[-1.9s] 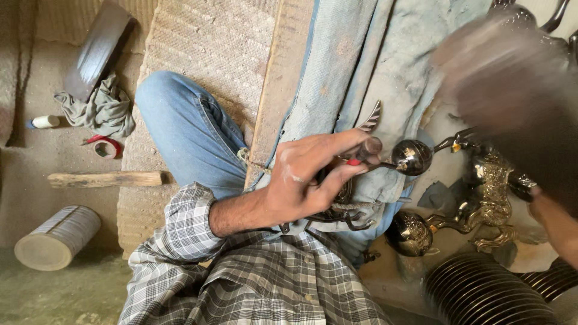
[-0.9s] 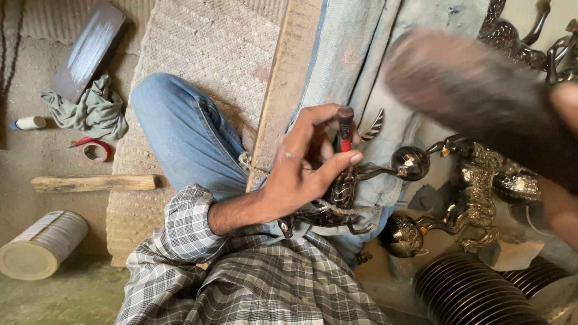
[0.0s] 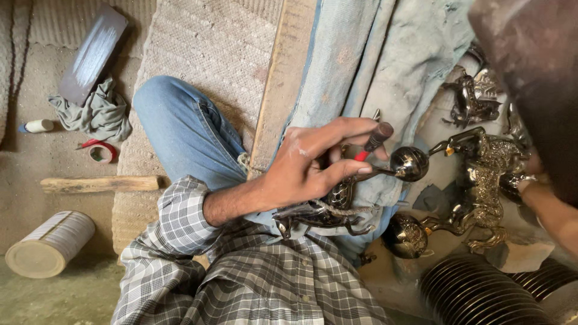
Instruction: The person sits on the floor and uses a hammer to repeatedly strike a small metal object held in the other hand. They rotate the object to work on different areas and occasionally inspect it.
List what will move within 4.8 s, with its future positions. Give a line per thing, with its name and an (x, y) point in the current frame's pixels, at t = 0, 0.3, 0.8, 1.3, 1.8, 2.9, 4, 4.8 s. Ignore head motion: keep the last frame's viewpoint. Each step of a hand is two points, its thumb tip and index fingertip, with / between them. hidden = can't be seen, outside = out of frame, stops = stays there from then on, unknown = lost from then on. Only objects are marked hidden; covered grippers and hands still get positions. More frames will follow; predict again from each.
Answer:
metal chisel with red band: (369, 147) (387, 148) (399, 177) (392, 155) (368, 143) (404, 161) (402, 205) (411, 184)
dark wooden mallet stick: (537, 81) (494, 152) (568, 240) (511, 160) (478, 135) (549, 250) (521, 286) (538, 265)
left hand: (365, 170)/(375, 129) (375, 170)/(403, 131) (370, 189)/(420, 167) (377, 173)/(402, 140) (368, 164)/(375, 118) (383, 167)/(415, 154) (373, 207)/(392, 208) (380, 191)/(425, 175)
right hand: (512, 189)/(512, 123) (516, 203)/(543, 140) (520, 233)/(535, 222) (515, 212)/(524, 163) (509, 187)/(506, 125) (499, 242)/(521, 237) (480, 244)/(517, 252) (503, 251)/(511, 251)

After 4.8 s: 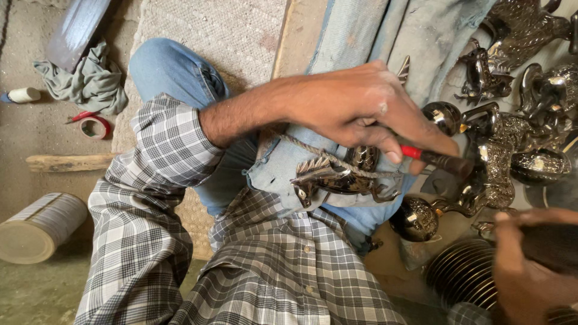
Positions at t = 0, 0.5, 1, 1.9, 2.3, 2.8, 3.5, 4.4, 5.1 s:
metal chisel with red band: (427, 157) (429, 159) (426, 151) (287, 123) (285, 80) (198, 34) (340, 96) (374, 119) (377, 125)
dark wooden mallet stick: (551, 246) (539, 242) (576, 235) (412, 155) (389, 116) (395, 124) (524, 134) hidden (501, 119)
engraved metal horse figurine on a ball: (361, 162) (361, 162) (361, 162) (355, 151) (346, 134) (349, 136) (355, 146) (353, 160) (353, 160)
thin twisted rope: (330, 158) (330, 158) (330, 158) (329, 154) (325, 131) (395, 162) stops
left hand: (395, 166)/(443, 147) (397, 171)/(453, 151) (397, 162)/(439, 140) (268, 140)/(278, 114) (276, 97)/(284, 69) (196, 46)/(200, 24) (353, 119)/(342, 74) (378, 149)/(383, 94) (378, 150)/(384, 104)
right hand: (514, 233)/(522, 233) (540, 241)/(537, 241) (540, 224)/(545, 226) (366, 191)/(401, 163) (349, 170)/(380, 134) (361, 173)/(387, 136) (448, 190)/(494, 161) (542, 178)/(556, 174) (536, 163)/(551, 159)

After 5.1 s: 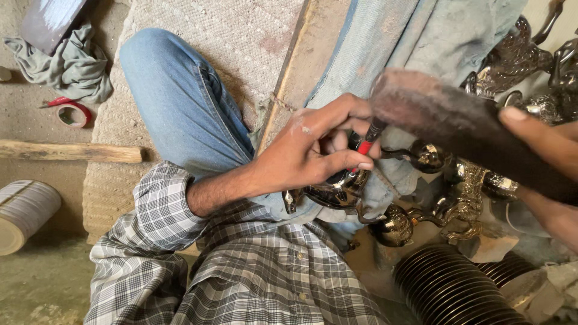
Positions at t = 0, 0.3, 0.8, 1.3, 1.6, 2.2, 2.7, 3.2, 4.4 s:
metal chisel with red band: (369, 139) (370, 143) (364, 134) (358, 139) (369, 154) (404, 175) (407, 194) (398, 218) (377, 154)
dark wooden mallet stick: (479, 135) (505, 105) (504, 107) (519, 97) (468, 144) (538, 233) (475, 209) (496, 293) (496, 174)
left hand: (368, 164)/(379, 120) (366, 167)/(382, 127) (366, 161)/(375, 112) (362, 163)/(366, 123) (371, 171)/(385, 138) (385, 184)/(416, 163) (384, 199)/(417, 183) (374, 205)/(414, 207) (373, 157)/(391, 129)
right hand: (504, 180)/(517, 177) (508, 180)/(521, 177) (515, 188)/(527, 185) (516, 196)/(530, 195) (521, 198)/(535, 198) (517, 235)/(526, 234) (467, 228)/(511, 216) (450, 238)/(457, 242) (467, 200)/(528, 189)

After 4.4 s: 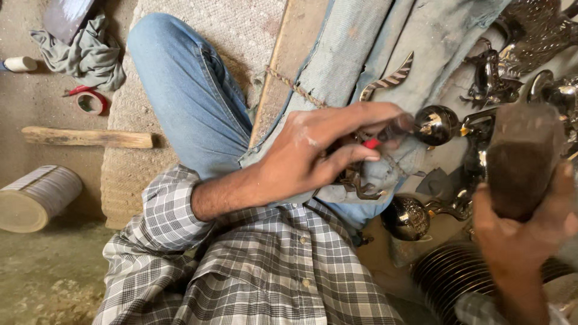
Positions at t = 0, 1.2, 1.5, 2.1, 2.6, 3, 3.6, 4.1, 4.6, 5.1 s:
metal chisel with red band: (383, 136) (357, 136) (353, 130) (361, 133) (392, 146) (401, 151) (389, 175) (386, 170) (394, 161) (387, 174)
dark wooden mallet stick: (522, 162) (488, 115) (475, 115) (482, 118) (492, 138) (477, 165) (441, 195) (420, 202) (453, 243) (433, 209)
left hand: (379, 140)/(396, 108) (362, 156)/(360, 118) (362, 150)/(354, 113) (362, 151)/(364, 115) (377, 153)/(405, 130) (379, 149)/(431, 139) (364, 174)/(360, 160) (367, 168)/(395, 170) (368, 160)/(424, 149) (354, 174)/(382, 167)
right hand: (490, 192)/(560, 177) (422, 127)/(425, 127) (406, 107)/(410, 106) (396, 111)/(399, 112) (463, 193)/(465, 189) (454, 210)/(504, 182) (398, 213)/(458, 200) (384, 213)/(439, 215) (411, 219)/(491, 248) (387, 217)/(452, 220)

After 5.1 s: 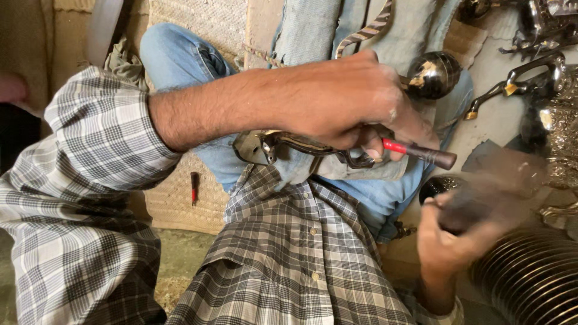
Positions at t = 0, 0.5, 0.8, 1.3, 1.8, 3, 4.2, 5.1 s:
metal chisel with red band: (413, 151) (397, 178) (409, 158) (401, 175) (408, 167) (398, 130) (391, 124) (332, 79)
dark wooden mallet stick: (488, 191) (455, 210) (458, 194) (490, 256) (456, 203) (522, 160) (512, 137) (459, 95)
engraved metal horse figurine on a ball: (327, 147) (327, 147) (327, 147) (327, 147) (327, 147) (327, 147) (327, 147) (335, 130)
left hand: (374, 155)/(406, 145) (371, 170)/(395, 174) (381, 158)/(412, 165) (372, 170)/(417, 186) (371, 150)/(417, 168) (375, 149)/(412, 113) (371, 138)/(399, 103) (337, 106)/(341, 58)
right hand: (432, 205)/(513, 202) (422, 209)/(467, 235) (409, 200)/(483, 200) (434, 214)/(514, 247) (417, 204)/(478, 218) (575, 207)/outside (541, 196)/outside (385, 149)/(441, 114)

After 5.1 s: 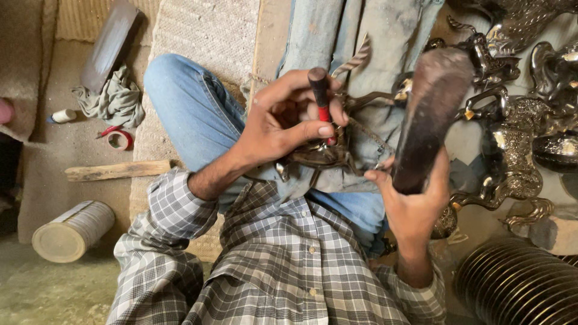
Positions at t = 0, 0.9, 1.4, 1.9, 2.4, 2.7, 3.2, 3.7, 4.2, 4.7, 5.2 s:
metal chisel with red band: (322, 105) (328, 104) (283, 80) (294, 142) (307, 148) (360, 110) (411, 117) (416, 124) (416, 131) (417, 129) (412, 131)
dark wooden mallet stick: (429, 119) (427, 69) (427, 64) (388, 154) (475, 215) (476, 203) (492, 217) (507, 237) (525, 183) (500, 151) (519, 178)
engraved metal horse figurine on a ball: (330, 147) (334, 130) (317, 161) stops
thin twisted rope: (363, 129) (363, 129) (329, 110) (328, 165) (343, 173) (353, 175) stops
left hand: (327, 128)/(330, 87) (338, 123)/(332, 84) (279, 94)/(281, 67) (268, 150)/(286, 136) (285, 151)/(305, 137) (355, 129)/(367, 95) (392, 138)/(425, 99) (391, 138)/(433, 111) (396, 136)/(442, 115) (395, 134)/(442, 114) (391, 137)/(432, 120)
right hand: (370, 168)/(416, 136) (396, 128)/(425, 91) (404, 110)/(438, 89) (373, 187)/(396, 164) (415, 196)/(453, 190) (405, 195)/(431, 184) (430, 209)/(468, 199) (488, 212)/(539, 207) (473, 190)/(503, 181) (482, 197)/(528, 177) (470, 198)/(531, 164)

